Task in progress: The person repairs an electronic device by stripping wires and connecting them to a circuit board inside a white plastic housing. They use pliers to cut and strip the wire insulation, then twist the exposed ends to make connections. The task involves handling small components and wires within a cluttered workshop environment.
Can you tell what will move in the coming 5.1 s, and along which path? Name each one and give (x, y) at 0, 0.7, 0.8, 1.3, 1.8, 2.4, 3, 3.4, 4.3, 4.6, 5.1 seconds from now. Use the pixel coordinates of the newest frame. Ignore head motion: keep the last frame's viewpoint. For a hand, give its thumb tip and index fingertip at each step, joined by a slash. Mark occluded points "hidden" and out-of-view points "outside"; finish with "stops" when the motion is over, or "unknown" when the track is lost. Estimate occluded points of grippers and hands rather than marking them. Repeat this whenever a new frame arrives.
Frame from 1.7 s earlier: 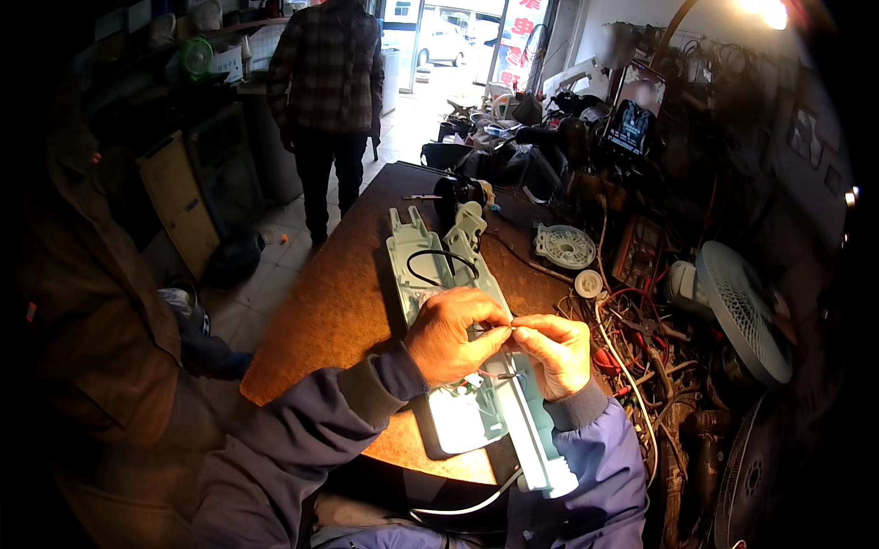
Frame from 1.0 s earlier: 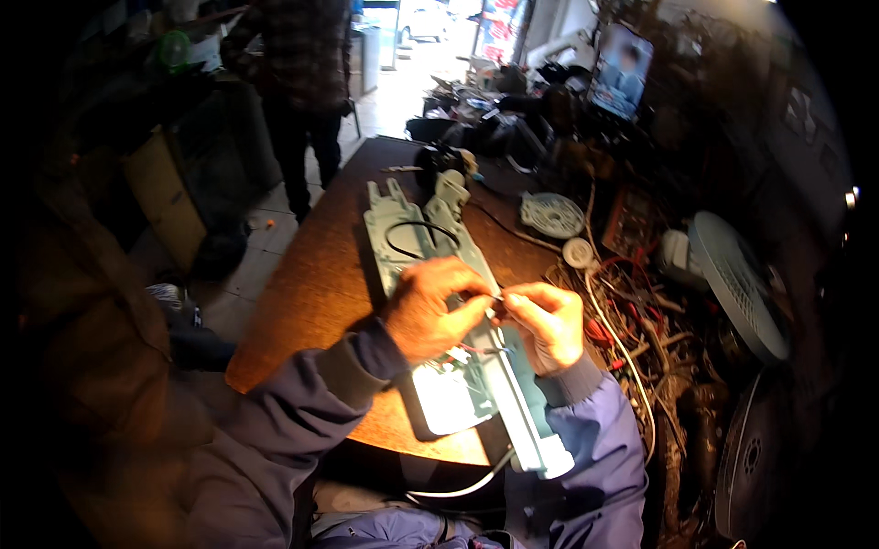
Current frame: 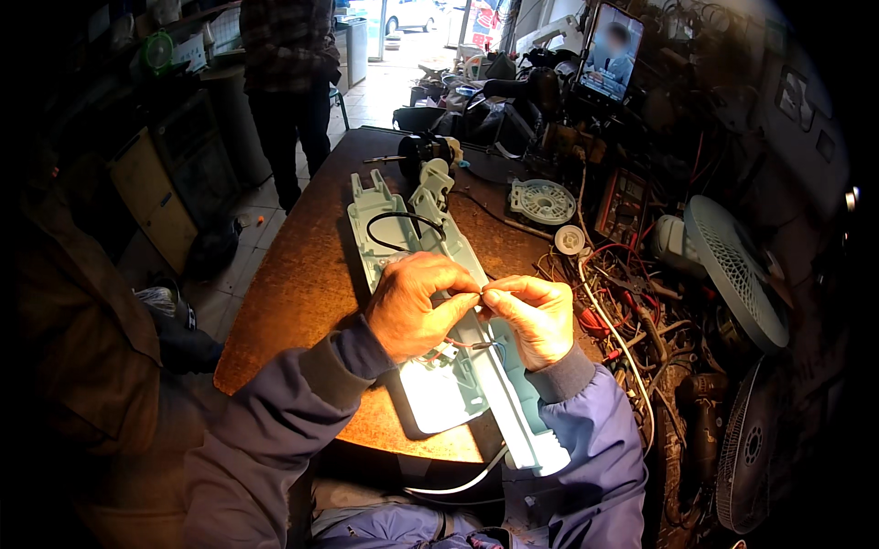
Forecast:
thin black wire: (482, 292) (484, 290) (484, 289) (483, 288) (484, 289) (493, 277) (483, 293) (489, 281) (483, 278) (504, 298) (470, 281)
left hand: (471, 298)/(475, 287) (463, 294)/(467, 280) (469, 297)/(472, 274) (477, 300)/(479, 286) (473, 295)/(469, 288) (469, 292)/(465, 286) (475, 299)/(471, 291) (470, 291)/(471, 283) (459, 262)/(458, 257) (462, 261)/(455, 257) (447, 334)/(447, 323)
right hand: (490, 296)/(484, 289) (498, 289)/(497, 277) (499, 289)/(496, 280) (489, 297)/(484, 290) (491, 295)/(488, 290) (508, 292)/(507, 281) (491, 304)/(491, 291) (500, 294)/(501, 285) (503, 281)/(502, 269) (536, 321)/(535, 317) (501, 299)/(497, 286)

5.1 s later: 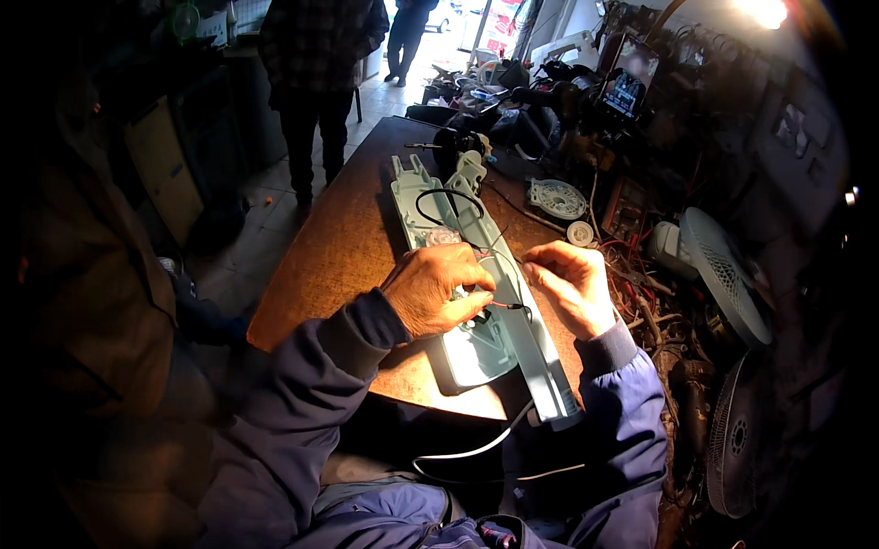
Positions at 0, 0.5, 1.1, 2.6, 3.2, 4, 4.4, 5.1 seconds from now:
pale fan column housing half with attached motor and cord: (516, 296) (516, 296) (516, 296) (516, 294) (527, 276) (523, 282) stops
thin black wire: (500, 254) (482, 252) (474, 241) (445, 255) (445, 267) (452, 269) (448, 269) (462, 292)
left hand: (480, 297)/(482, 286) (470, 314)/(473, 296) (431, 229)/(434, 228) (428, 255)/(430, 243) (434, 265)/(440, 252) (430, 253)/(446, 248) (439, 268)/(447, 257) (455, 289)/(457, 276)
right hand: (526, 270)/(522, 260) (498, 273)/(499, 259) (510, 279)/(509, 273) (531, 288)/(535, 290) (554, 266)/(559, 250) (526, 278)/(542, 258) (525, 264)/(531, 246) (527, 263)/(520, 261)

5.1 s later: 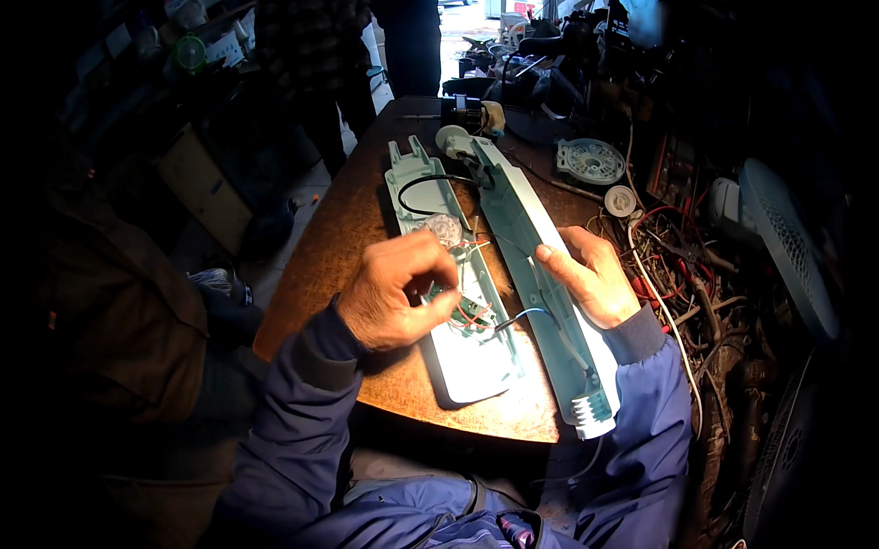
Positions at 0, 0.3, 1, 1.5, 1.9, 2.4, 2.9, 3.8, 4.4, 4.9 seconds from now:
thin black wire: (459, 294) (478, 301) (484, 281) (489, 268) (499, 270) (490, 279) (489, 288) stops
left hand: (451, 291)/(450, 276) (474, 317)/(476, 294) (474, 296)/(480, 288) (478, 292)/(481, 282) (473, 300)/(476, 291) (469, 305)/(476, 272) (471, 300)/(476, 285) (478, 289)/(486, 280) (481, 294)/(483, 285) (478, 297)/(484, 289)
right hand: (543, 251)/(545, 245) (542, 251)/(545, 250) (513, 247)/(512, 224) (504, 274)/(501, 268) (519, 274)/(516, 263) (516, 282)/(512, 273) (514, 288)/(507, 277) (504, 295)/(498, 263) (501, 293)/(493, 284) (498, 287)/(496, 289)

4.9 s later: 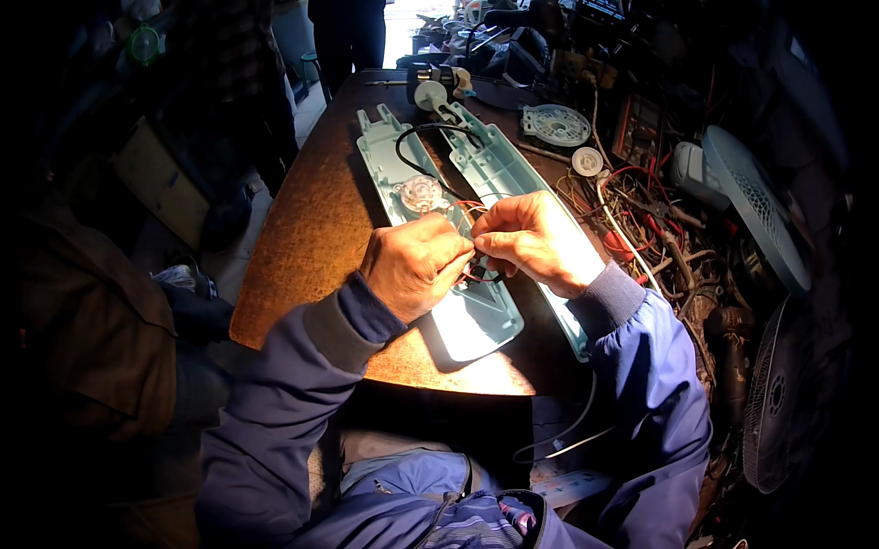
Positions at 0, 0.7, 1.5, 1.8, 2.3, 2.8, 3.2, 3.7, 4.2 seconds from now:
thin black wire: (474, 248) (474, 247) (467, 254) (468, 252) (469, 251) (467, 254) (458, 245) (452, 248) (448, 247)
left hand: (463, 255)/(469, 246) (460, 256)/(467, 243) (458, 253)/(461, 245) (460, 249)/(462, 243) (458, 253)/(462, 241) (457, 248)/(460, 241) (452, 249)/(451, 243) (446, 246)/(439, 245) (437, 247)/(442, 230)
right hand: (481, 244)/(479, 246) (483, 251)/(480, 240) (478, 267)/(481, 257) (479, 273)/(479, 259) (484, 265)/(477, 252) (479, 265)/(480, 247) (462, 263)/(466, 234) (457, 262)/(462, 251) (455, 259)/(460, 251)

